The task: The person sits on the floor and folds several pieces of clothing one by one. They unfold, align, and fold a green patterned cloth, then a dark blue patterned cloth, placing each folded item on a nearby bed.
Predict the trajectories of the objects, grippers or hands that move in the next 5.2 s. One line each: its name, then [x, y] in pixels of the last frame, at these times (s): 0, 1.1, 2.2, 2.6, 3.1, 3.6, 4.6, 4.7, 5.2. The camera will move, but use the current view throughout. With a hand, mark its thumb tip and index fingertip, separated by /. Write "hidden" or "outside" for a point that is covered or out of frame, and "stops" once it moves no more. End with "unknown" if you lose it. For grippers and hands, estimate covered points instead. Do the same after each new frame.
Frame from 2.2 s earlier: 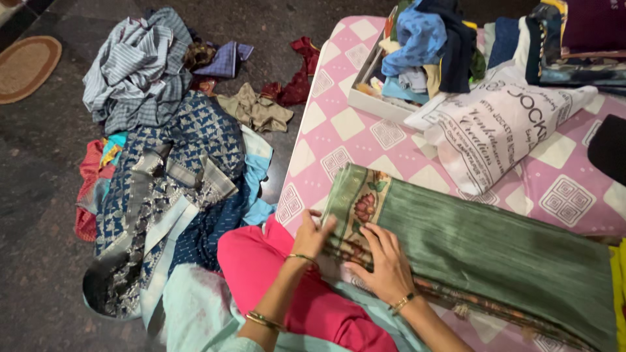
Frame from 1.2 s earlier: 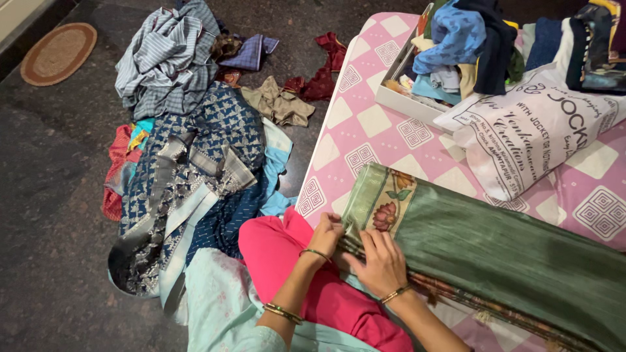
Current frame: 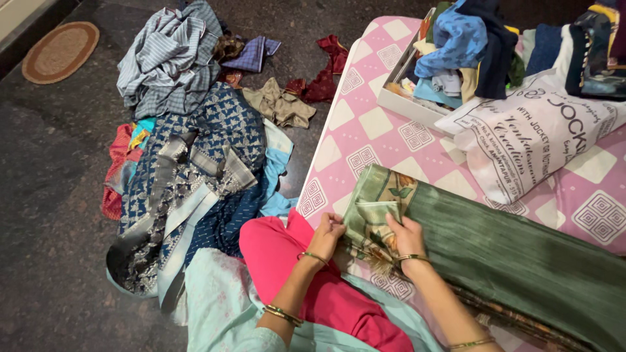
green saree with floral border: [491, 261] [492, 260] [484, 273] [474, 266] [435, 239] [425, 238] [422, 233] [424, 231] [429, 218]
left hand: [344, 224]/[339, 219] [356, 226]/[339, 218] [384, 224]/[392, 201] [496, 285]/[498, 228] [430, 268]/[426, 214] [365, 234]/[363, 214] [369, 210]/[344, 210] [373, 218]/[346, 214] [383, 218]/[355, 217]
right hand: [386, 213]/[381, 217] [362, 244]/[362, 225] [555, 292]/[594, 286] [596, 329]/[604, 335] [427, 236]/[423, 203] [370, 213]/[381, 194] [500, 268]/[471, 256] [517, 282]/[479, 266] [422, 238]/[442, 225]

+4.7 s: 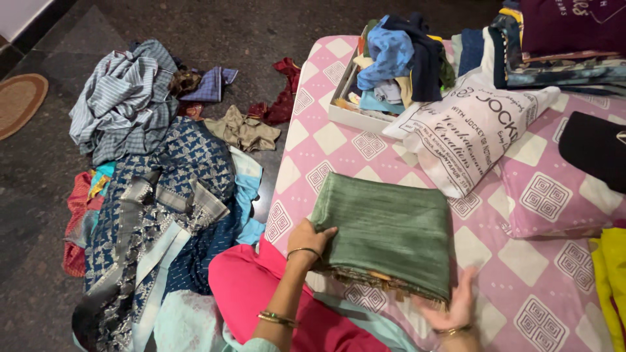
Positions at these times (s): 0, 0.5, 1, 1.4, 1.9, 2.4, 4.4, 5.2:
green saree with floral border: [383, 237] [387, 222] [385, 203] [366, 219] [368, 221] [451, 232] hidden hidden
left hand: [335, 231]/[310, 231] [344, 230]/[319, 233] [286, 207]/[311, 200] [314, 242]/[307, 205] [316, 238]/[306, 207] [383, 214]/[389, 172] [421, 213]/[421, 195] [284, 209]/[275, 198]
right hand: [472, 272]/[436, 262] [382, 243]/[399, 228] [378, 236]/[347, 207] [375, 215]/[394, 188] [407, 210]/[409, 212] [492, 238]/[479, 226] [558, 242]/[573, 224] [329, 165]/[329, 160]

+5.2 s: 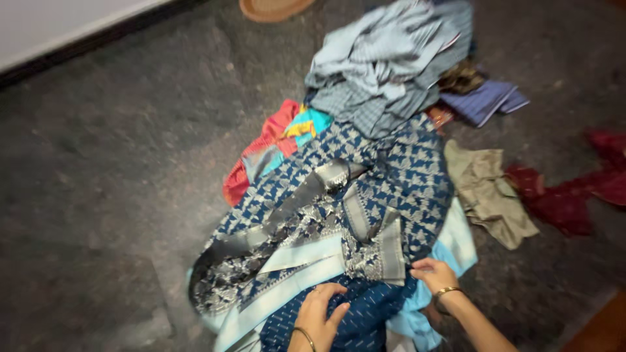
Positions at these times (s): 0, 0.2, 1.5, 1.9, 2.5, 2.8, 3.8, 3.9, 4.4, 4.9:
dark blue saree with silver pattern: [328, 225] [328, 225] [141, 263] [116, 249] [122, 218] [108, 233] [33, 257] [36, 255] [17, 274] outside
left hand: [345, 309]/[341, 291] [330, 306]/[325, 288] [199, 204]/[203, 191] [131, 214]/[87, 213] [4, 297]/outside outside [116, 224]/[108, 197] [112, 222]/[113, 207] outside outside
right hand: [411, 272]/[412, 265] [389, 250]/[392, 237] [217, 265]/[226, 257] [147, 165]/[140, 174] [257, 80]/[250, 81] [245, 137]/[241, 143] [150, 207]/[144, 205] [156, 208]/[145, 191] [227, 233]/[222, 226] [194, 171]/[196, 180]

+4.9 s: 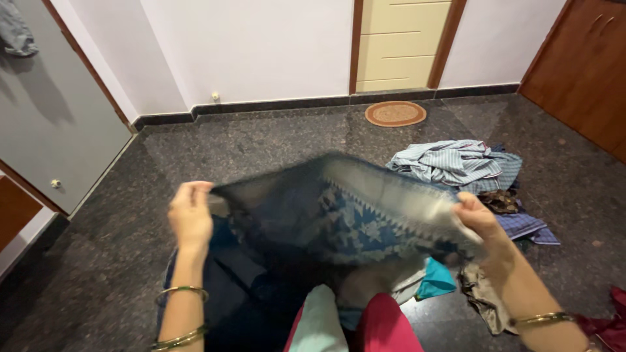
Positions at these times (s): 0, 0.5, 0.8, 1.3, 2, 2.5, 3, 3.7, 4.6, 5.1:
dark blue saree with silver pattern: [313, 240] [304, 268] [314, 259] [273, 250] [309, 247] [326, 264] [307, 249] [308, 244] [306, 259] [338, 222]
left hand: [208, 179]/[211, 180] [381, 247]/[384, 222] [341, 190]/[340, 187] [177, 153]/[173, 156] [227, 176]/[226, 183] [365, 190]/[370, 181] [244, 144]/[239, 121] [231, 180]/[226, 172] [265, 161]/[255, 137] [246, 169]/[241, 150]
right hand: [438, 213]/[430, 220] [369, 232]/[366, 231] [373, 272]/[361, 255] [413, 265]/[406, 258] [455, 187]/[448, 178] [381, 231]/[379, 230] [402, 265]/[401, 263] [450, 204]/[440, 193] [412, 310]/[407, 300] [495, 154]/[493, 144]

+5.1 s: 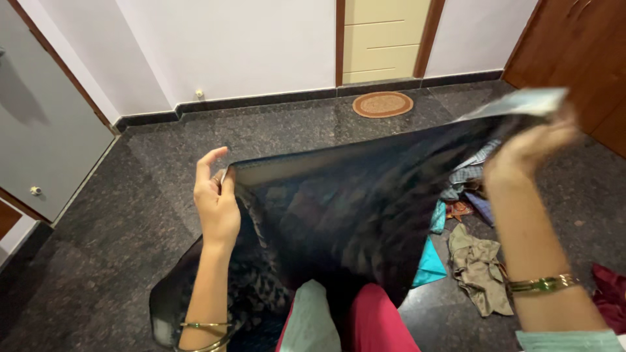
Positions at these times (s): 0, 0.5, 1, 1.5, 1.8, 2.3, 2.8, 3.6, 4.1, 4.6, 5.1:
dark blue saree with silver pattern: [328, 220] [309, 250] [337, 264] [297, 246] [329, 216] [320, 241] [283, 274] [322, 241] [305, 256] [274, 275] [295, 252]
left hand: [232, 170]/[226, 151] [218, 182]/[219, 179] [358, 191]/[366, 173] [228, 155]/[214, 131] [226, 169]/[219, 145] [223, 191]/[218, 178] [360, 232]/[375, 205] [254, 185]/[237, 155] [244, 208]/[232, 193] [337, 207]/[346, 178] [238, 174]/[229, 156]
right hand: [480, 145]/[477, 136] [435, 205]/[425, 200] [384, 239]/[381, 238] [400, 246]/[394, 242] [516, 121]/[514, 115] [463, 195]/[452, 186] [374, 227]/[369, 220] [471, 179]/[463, 180] [424, 222]/[419, 213] [370, 245]/[370, 239] [414, 261]/[409, 257]

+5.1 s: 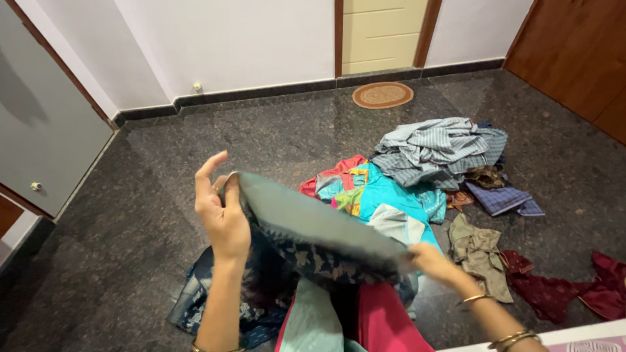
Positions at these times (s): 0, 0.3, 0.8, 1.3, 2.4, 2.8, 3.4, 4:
dark blue saree with silver pattern: [293, 249] [318, 240] [271, 284] [303, 259] [315, 254] [267, 284] [274, 264] [271, 287]
left hand: [234, 174]/[224, 155] [221, 194]/[211, 177] [349, 240]/[363, 211] [278, 200]/[262, 162] [293, 225]/[280, 201] [321, 226]/[330, 197] [239, 199]/[225, 168] [348, 243]/[335, 190]
right hand: [412, 256]/[407, 252] [499, 169]/[494, 159] [374, 239]/[366, 230] [389, 296]/[390, 285] [413, 222]/[422, 227] [366, 291]/[368, 273] [384, 324]/[374, 300] [390, 221]/[376, 205]

